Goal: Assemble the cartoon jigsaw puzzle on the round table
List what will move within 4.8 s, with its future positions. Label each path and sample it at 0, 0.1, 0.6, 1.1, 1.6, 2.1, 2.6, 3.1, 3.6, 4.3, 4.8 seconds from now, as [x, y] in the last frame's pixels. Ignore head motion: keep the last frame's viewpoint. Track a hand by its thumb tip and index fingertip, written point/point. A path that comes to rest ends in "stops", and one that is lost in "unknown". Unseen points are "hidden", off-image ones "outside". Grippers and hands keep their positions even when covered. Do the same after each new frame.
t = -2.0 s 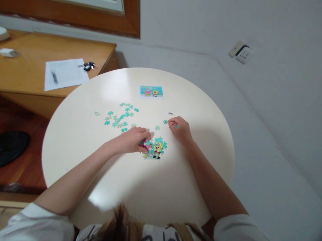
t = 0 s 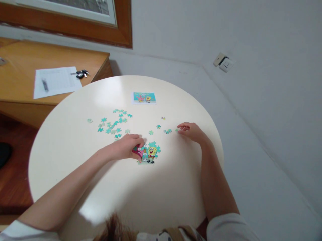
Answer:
left hand: [142, 159]/[139, 150] [141, 159]/[139, 150] [142, 160]/[139, 150] [143, 149]/[137, 147] [124, 125]/[121, 126] [116, 123]/[115, 123] [112, 122]/[108, 122] [111, 123]/[108, 122] [108, 123]/[108, 122] [110, 123]/[108, 123] [114, 122]/[106, 123]
right hand: [179, 131]/[177, 129] [179, 133]/[176, 129] [178, 133]/[177, 130] [177, 133]/[178, 132] [177, 132]/[177, 130] [177, 131]/[177, 129] [177, 131]/[177, 129] [176, 126]/[175, 126] [172, 131]/[169, 130] stops

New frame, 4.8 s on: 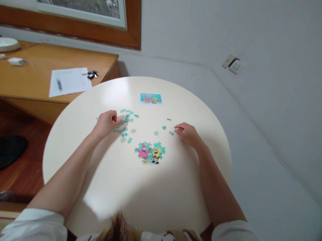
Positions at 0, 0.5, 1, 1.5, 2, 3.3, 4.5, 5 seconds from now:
left hand: [121, 121]/[113, 122] [123, 120]/[112, 123] [123, 121]/[118, 122] [118, 119]/[116, 119] [116, 120]/[114, 119] [100, 114]/[97, 116] [104, 115]/[102, 115] [103, 116]/[103, 115]
right hand: [176, 130]/[174, 129] [175, 130]/[172, 130] [172, 134]/[170, 132] [172, 130]/[172, 131] [176, 126]/[175, 128] [190, 122]/[188, 123] [192, 124]/[192, 119] [193, 127]/[192, 119]

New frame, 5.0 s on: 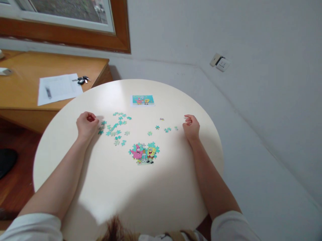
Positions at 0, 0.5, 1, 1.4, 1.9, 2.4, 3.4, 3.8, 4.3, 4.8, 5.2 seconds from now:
small turquoise jigsaw piece: [166, 130] [166, 130] [166, 130] [166, 130] [166, 130] [166, 131] [146, 144] stops
left hand: [96, 121]/[95, 119] [96, 120]/[95, 119] [92, 120]/[93, 114] [91, 118]/[93, 114] stops
right hand: [186, 125]/[184, 117] [183, 124]/[182, 118] [172, 128]/[168, 124] [166, 132]/[163, 130] [166, 133]/[165, 130] [166, 134]/[166, 131] [145, 145]/[146, 145] [146, 146]/[146, 146] [146, 145]/[147, 144] [146, 145]/[147, 145] [140, 143]/[136, 135]

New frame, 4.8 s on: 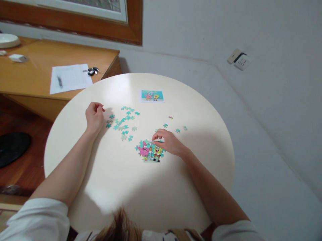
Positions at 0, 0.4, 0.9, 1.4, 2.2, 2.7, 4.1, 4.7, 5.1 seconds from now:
left hand: [100, 109]/[103, 107] [99, 109]/[103, 107] [99, 109]/[102, 107] [117, 117]/[120, 117] [129, 155]/[137, 151] stops
right hand: [153, 143]/[153, 143] [148, 140]/[144, 131] [134, 159]/[132, 143] [159, 149]/[154, 135] [170, 152]/[163, 148] [170, 153]/[162, 148] [172, 152]/[166, 150] stops

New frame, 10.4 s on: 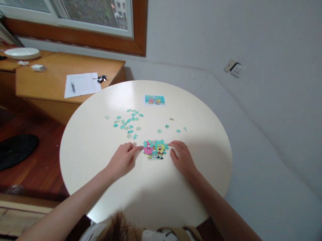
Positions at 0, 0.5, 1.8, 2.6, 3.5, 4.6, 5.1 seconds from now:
left hand: [132, 154]/[142, 148] [132, 155]/[142, 149] [134, 154]/[143, 148] [135, 153]/[143, 149] [136, 154]/[143, 147] [111, 115]/[115, 112] [104, 114]/[108, 112]
right hand: [173, 149]/[167, 146] [173, 150]/[167, 146] [173, 150]/[167, 147] [173, 150]/[166, 146] [173, 145]/[168, 140] [174, 124]/[171, 121] [177, 124]/[175, 120]

